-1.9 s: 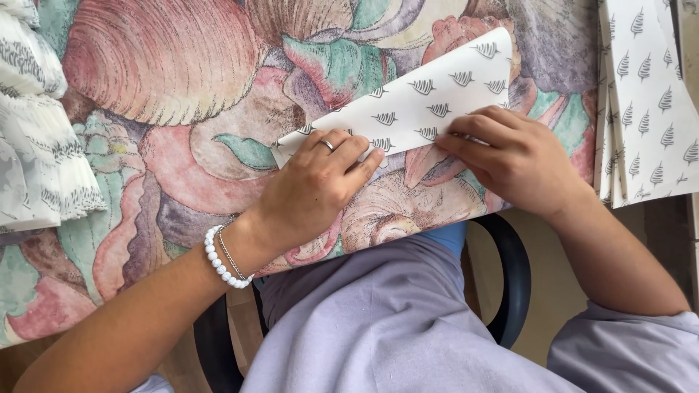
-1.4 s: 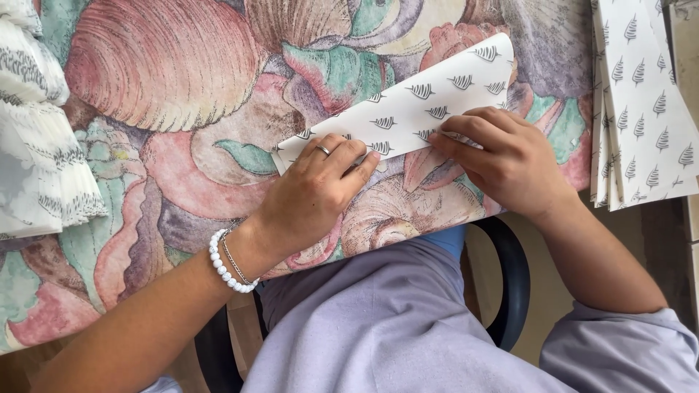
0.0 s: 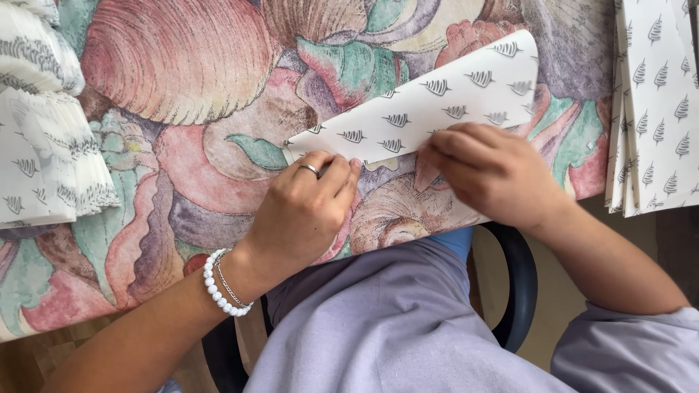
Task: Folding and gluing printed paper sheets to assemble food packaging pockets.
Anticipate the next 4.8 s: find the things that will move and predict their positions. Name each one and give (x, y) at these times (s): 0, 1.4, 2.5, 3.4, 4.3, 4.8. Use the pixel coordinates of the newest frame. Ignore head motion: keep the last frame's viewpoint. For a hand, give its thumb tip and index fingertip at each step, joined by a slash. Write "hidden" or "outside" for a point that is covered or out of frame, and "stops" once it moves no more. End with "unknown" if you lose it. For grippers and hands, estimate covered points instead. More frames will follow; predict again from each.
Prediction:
fern-patterned folded paper pocket: (431, 104) (432, 101) (429, 102) (435, 101) (423, 119) (483, 141)
left hand: (356, 165)/(346, 176) (316, 171)/(329, 166) (311, 180)/(365, 153) (313, 186)/(363, 148) (334, 142)/(330, 135) (347, 154)/(341, 149)
right hand: (445, 150)/(426, 151) (432, 149)/(414, 135) (465, 138)/(441, 132) (495, 47)/(504, 42) (399, 147)/(403, 100) (588, 127)/(606, 93)

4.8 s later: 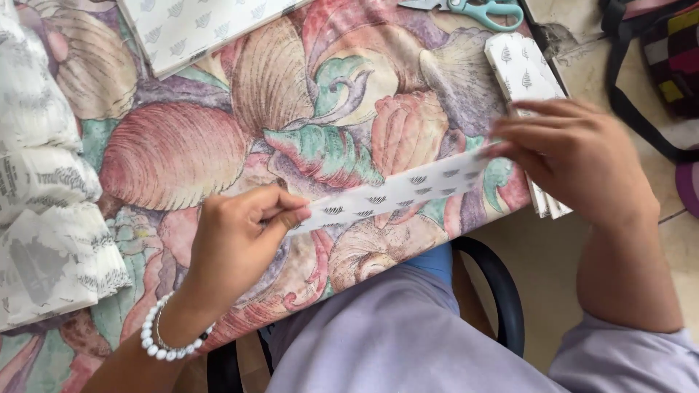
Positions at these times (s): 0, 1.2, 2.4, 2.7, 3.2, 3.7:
fern-patterned folded paper pocket: (399, 189) (563, 122) (558, 143) stops
fern-patterned paper sheet with logo: (202, 24) (202, 24) (200, 3) (193, 1) (188, 12) (192, 8)
left hand: (308, 215)/(303, 211) (194, 37)/outside (198, 44)/(159, 1) (196, 48)/(195, 63) (194, 35)/(138, 14) (209, 55)/(196, 60)
right hand: (480, 164)/(487, 138) (586, 85)/(584, 87) (225, 1)/outside (219, 10)/outside (213, 26)/(204, 11) (217, 7)/outside

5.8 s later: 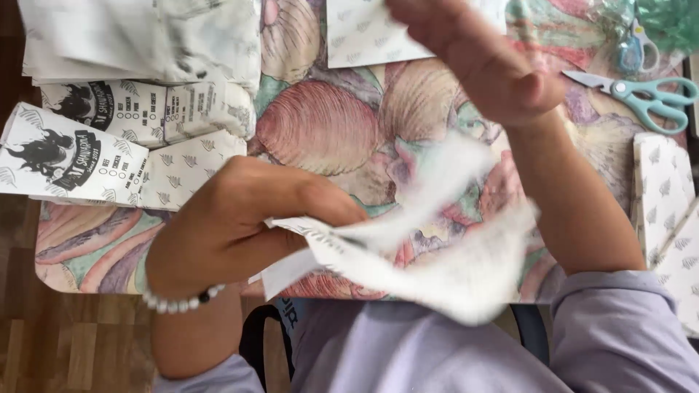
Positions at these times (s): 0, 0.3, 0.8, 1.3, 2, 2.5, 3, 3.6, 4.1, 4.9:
fern-patterned paper sheet with logo: (421, 257) (471, 268) (448, 207) (464, 233) (452, 246) (512, 142) (507, 199) (522, 195) (512, 186) (497, 179)
left hand: (324, 228)/(361, 221) (403, 167)/(405, 159) (403, 144)/(396, 135) (445, 199)/(440, 178) (404, 212)/(411, 198) (452, 159)/(428, 141) (451, 186)/(453, 169) (436, 195)/(432, 177) (428, 186)/(429, 176) (412, 198)/(414, 183)
right hand: (541, 95)/(412, 15) (544, 153)/(420, 115) (617, 170)/(517, 149) (491, 223)/(507, 163) (518, 237)/(529, 194) (558, 181)/(622, 150) (557, 197)/(602, 181) (570, 203)/(626, 198) (552, 196)/(647, 184) (549, 205)/(614, 194)

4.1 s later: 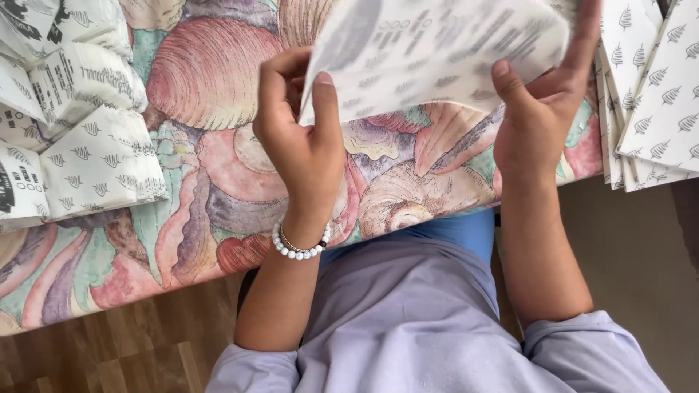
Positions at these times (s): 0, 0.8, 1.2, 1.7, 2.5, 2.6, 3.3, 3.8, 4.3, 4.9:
fern-patterned paper sheet with logo: (431, 52) (410, 48) (416, 48) (405, 42) (396, 133) (390, 137) (385, 115) (381, 116) (383, 116) (390, 118)
left hand: (317, 74)/(312, 60) (293, 91)/(297, 75) (298, 92)/(304, 82) (294, 86)/(301, 81) (273, 123)/(256, 96) (271, 84)/(242, 42) (298, 54)/(304, 65) (299, 58)/(306, 63) (276, 64)/(302, 46) (321, 87)/(333, 49)
right hand: (494, 61)/(596, 2) (491, 72)/(562, 30) (487, 81)/(511, 63) (525, 59)/(632, 13) (403, 28)/(394, 36) (376, 42)/(368, 41) (368, 43)/(364, 48) (369, 53)/(348, 58) (364, 55)/(344, 63) (438, 33)/(413, 42)

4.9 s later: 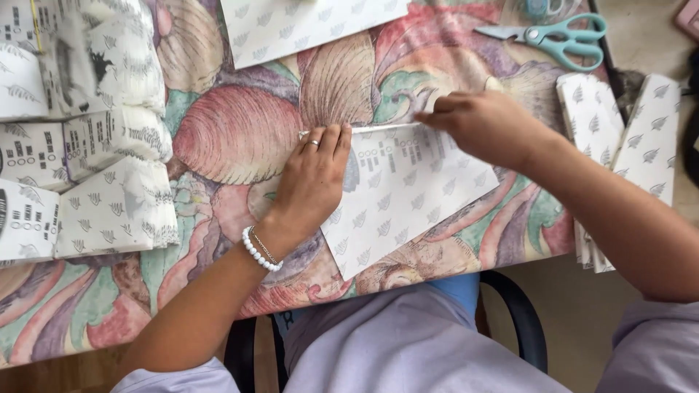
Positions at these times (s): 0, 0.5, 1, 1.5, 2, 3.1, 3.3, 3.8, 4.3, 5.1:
fern-patterned paper sheet with logo: (393, 188) (397, 189) (394, 188) (390, 185) (401, 187) (394, 184) (404, 181) (372, 65) (339, 96) (392, 176)
left hand: (334, 156)/(348, 125) (331, 161)/(357, 132) (337, 163)/(354, 127) (343, 161)/(357, 127) (336, 153)/(353, 130) (413, 145)/(413, 108) (414, 137)/(413, 118) (313, 96)/(309, 94) (263, 142)/(250, 106) (316, 166)/(320, 153)
right hand: (440, 121)/(418, 125) (442, 138)/(404, 132) (441, 135)/(438, 136) (433, 125)/(426, 122) (468, 135)/(459, 132) (495, 129)/(473, 99) (523, 132)/(572, 84) (424, 111)/(473, 27) (428, 82)/(434, 85) (373, 147)/(376, 131)

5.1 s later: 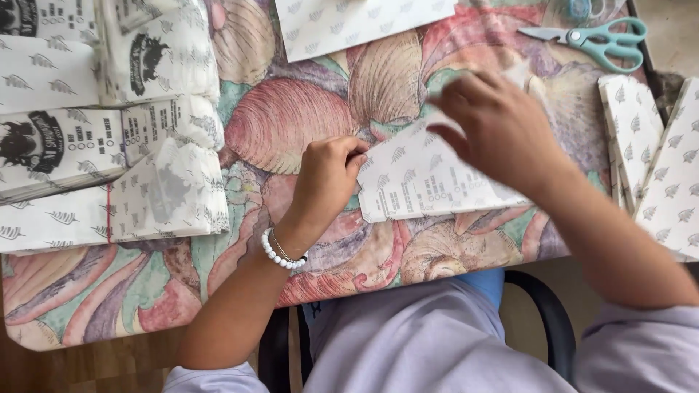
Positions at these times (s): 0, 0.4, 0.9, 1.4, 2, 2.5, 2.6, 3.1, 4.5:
fern-patterned paper sheet with logo: (442, 169) (472, 172) (483, 178) (477, 177) (471, 180) (475, 180) (472, 179) (478, 178) (478, 177)
left hand: (364, 159)/(369, 146) (382, 199)/(389, 192) (387, 220)/(389, 215) (386, 222)/(390, 218) (386, 221)/(385, 219) (380, 218)/(388, 214) (377, 217)/(388, 213) (375, 219)/(385, 216) (369, 216)/(385, 217)
right hand: (428, 140)/(430, 125) (416, 234)/(406, 223) (427, 223)/(419, 222) (444, 213)/(437, 214) (471, 212)/(464, 212) (494, 210)/(481, 204) (495, 212)/(480, 204) (449, 220)/(442, 212) (483, 213)/(473, 204)

